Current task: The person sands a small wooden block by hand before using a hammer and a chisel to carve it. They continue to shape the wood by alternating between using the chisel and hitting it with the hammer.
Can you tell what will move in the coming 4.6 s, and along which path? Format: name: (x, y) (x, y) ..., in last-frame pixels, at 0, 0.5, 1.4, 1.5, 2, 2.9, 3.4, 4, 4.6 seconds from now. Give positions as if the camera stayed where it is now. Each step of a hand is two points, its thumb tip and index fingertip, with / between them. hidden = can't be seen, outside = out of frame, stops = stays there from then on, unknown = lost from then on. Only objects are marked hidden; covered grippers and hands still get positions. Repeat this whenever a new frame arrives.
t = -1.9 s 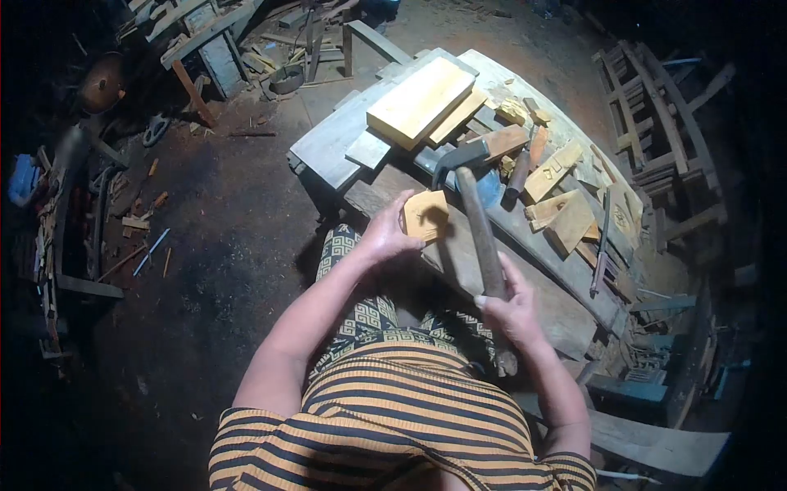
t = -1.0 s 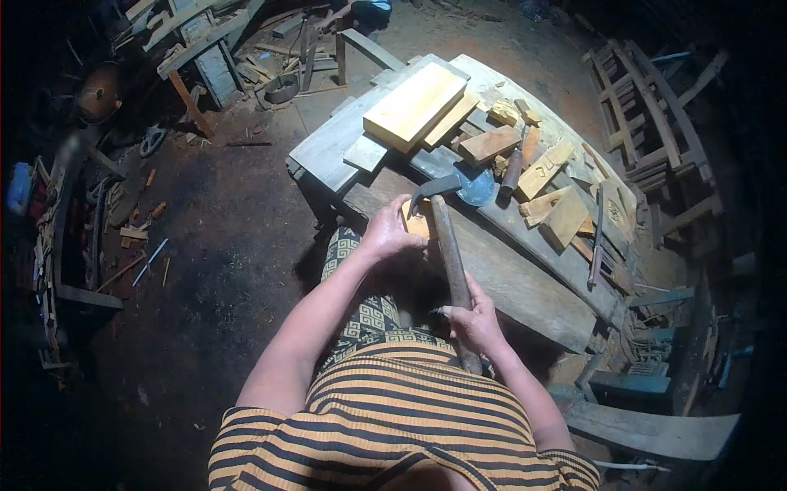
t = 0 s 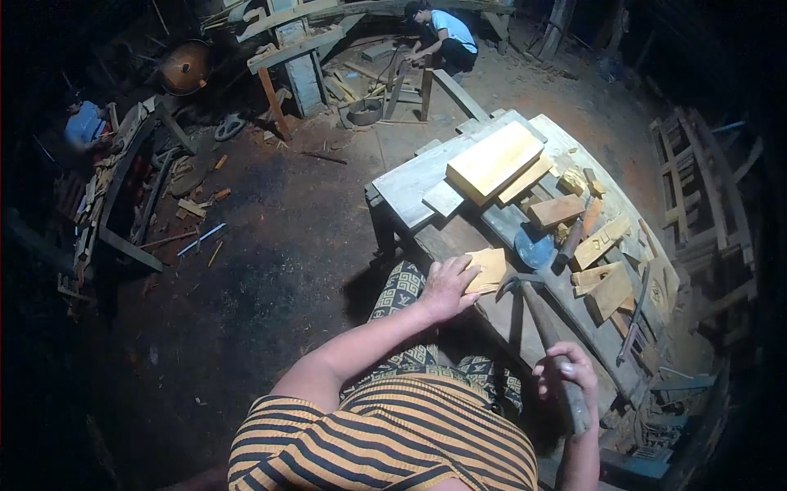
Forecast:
small yellow wooden block: (486, 270) (486, 270) (489, 272) (479, 267) (470, 272) (471, 271) (471, 277) stops
claw hammer with wooden handle: (545, 334) (534, 344) (529, 335) (529, 337) (519, 333) (532, 317) (527, 329) (523, 324) (523, 323)
left hand: (475, 298)/(478, 268) (478, 296)/(467, 251) (482, 264)/(477, 250) (478, 262)/(470, 246) (470, 275)/(462, 258) (468, 254)/(465, 246) (474, 271)/(463, 250) (476, 279)/(460, 253) (469, 268)/(460, 255)
right hand: (565, 367)/(552, 352) (549, 379)/(537, 350) (531, 370)/(525, 348) (527, 379)/(531, 346) (519, 383)/(535, 348) (521, 363)/(531, 335) (516, 365)/(534, 339) (518, 360)/(540, 331) (517, 360)/(538, 333)

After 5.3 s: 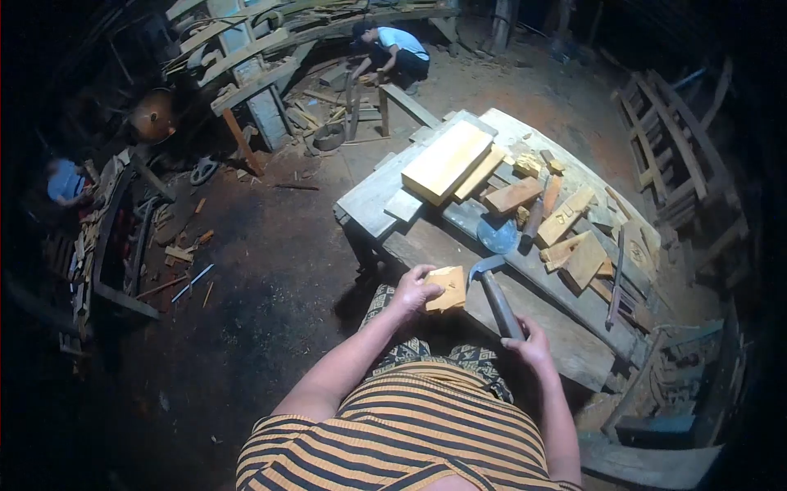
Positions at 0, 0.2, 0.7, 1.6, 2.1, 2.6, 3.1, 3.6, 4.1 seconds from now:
small yellow wooden block: (445, 288) (440, 274) (443, 266) (440, 266) (444, 266) stops
claw hammer with wooden handle: (500, 308) (504, 313) (493, 283) (464, 289) (495, 291) (513, 312) (517, 319) stops
left hand: (441, 288)/(435, 266) (434, 272)/(427, 259) (448, 288)/(427, 250) (448, 289)/(427, 249) (452, 290)/(428, 250) (426, 370)/(454, 335) (167, 448)/(183, 443) outside outside
right hand: (507, 342)/(519, 315) (504, 345)/(502, 324) (493, 318)/(497, 286) (466, 322)/(473, 292) (488, 331)/(500, 300) (510, 345)/(524, 314) (530, 350)/(540, 325) stops

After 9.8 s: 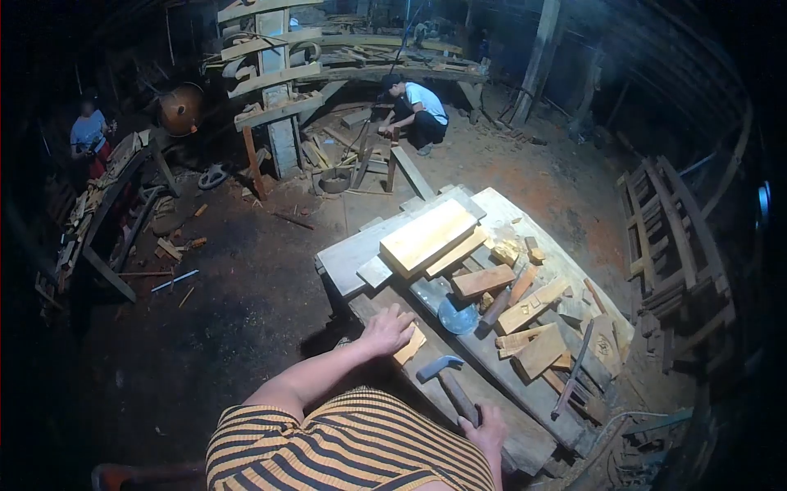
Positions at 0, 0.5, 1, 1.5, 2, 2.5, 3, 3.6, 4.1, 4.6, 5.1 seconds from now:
small yellow wooden block: (408, 342) (407, 337) (398, 347) (392, 328) (397, 333) stops
claw hammer with wooden handle: (459, 396) (459, 396) (463, 394) (481, 363) (449, 346) (438, 351) (445, 347) (413, 356) (407, 357) (408, 357) (416, 363)
left hand: (413, 329)/(412, 317) (409, 323)/(397, 313) (397, 331)/(387, 335) (385, 323)/(377, 320) (388, 325)/(381, 326) (399, 326)/(401, 326) (396, 359)/(391, 317) stops
right hand: (461, 422)/(478, 406) (462, 421)/(478, 404) (459, 418)/(471, 408) (454, 399)/(459, 385) (432, 375)/(434, 364) (431, 375)/(431, 373) (442, 370)/(440, 368) (414, 375)/(419, 373) (408, 378)/(413, 370) (408, 377)/(415, 367) (416, 385)/(418, 381)

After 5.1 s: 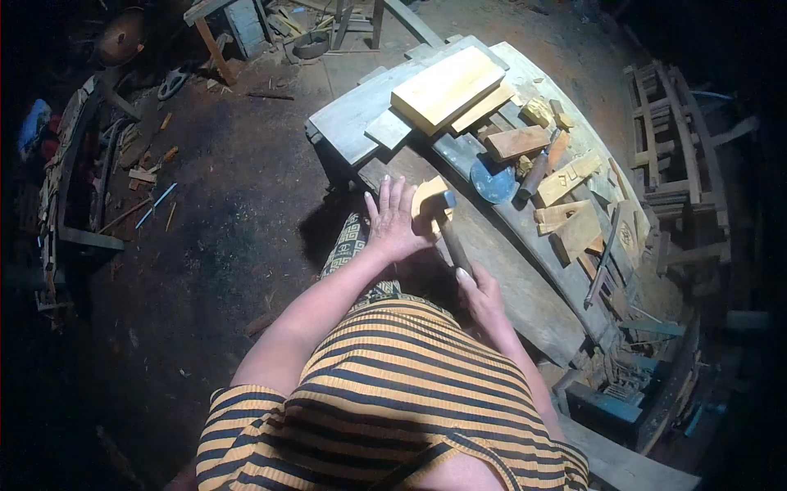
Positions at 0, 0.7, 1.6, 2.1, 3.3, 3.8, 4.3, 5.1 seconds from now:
claw hammer with wooden handle: (454, 244) (446, 243) (529, 276) (521, 276) (532, 284) (528, 281) (522, 278) (522, 278)
left hand: (428, 241)/(412, 185) (422, 242)/(413, 187) (430, 241)/(429, 209) (429, 240)/(426, 207) (433, 245)/(422, 198) (430, 242)/(419, 196) (430, 241)/(430, 205) (430, 240)/(434, 210)
right hand: (459, 273)/(456, 265) (452, 272)/(458, 255) (525, 292)/(540, 274) (518, 293)/(535, 280) (523, 293)/(540, 286) (521, 292)/(538, 282) stops

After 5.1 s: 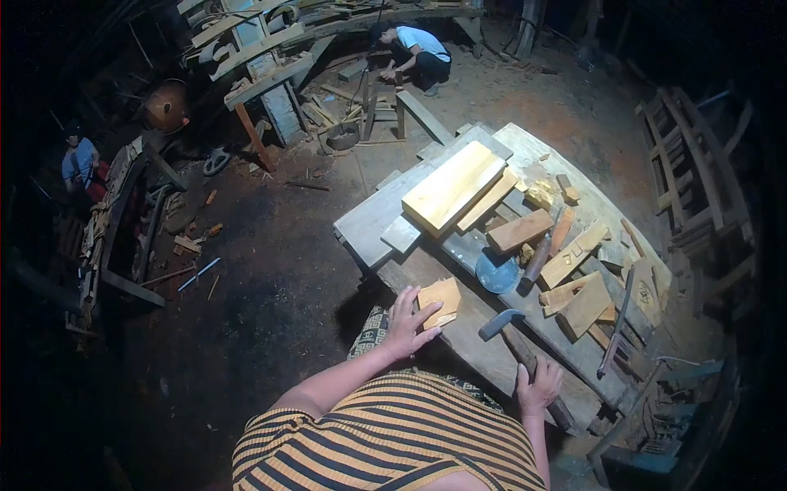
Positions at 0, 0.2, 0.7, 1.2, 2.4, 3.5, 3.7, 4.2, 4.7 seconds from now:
claw hammer with wooden handle: (526, 358) (527, 359) (525, 358) (526, 358) (642, 329) (634, 333) stops
left hand: (437, 331)/(439, 305) (437, 332)/(439, 305) (437, 332)/(437, 304) (436, 330)/(431, 294) (444, 291)/(443, 277) stops
right hand: (522, 369)/(539, 359) (522, 369)/(539, 357) (521, 368)/(539, 358) (519, 367)/(538, 358) (634, 342)/(639, 344) (624, 342)/(636, 349) stops

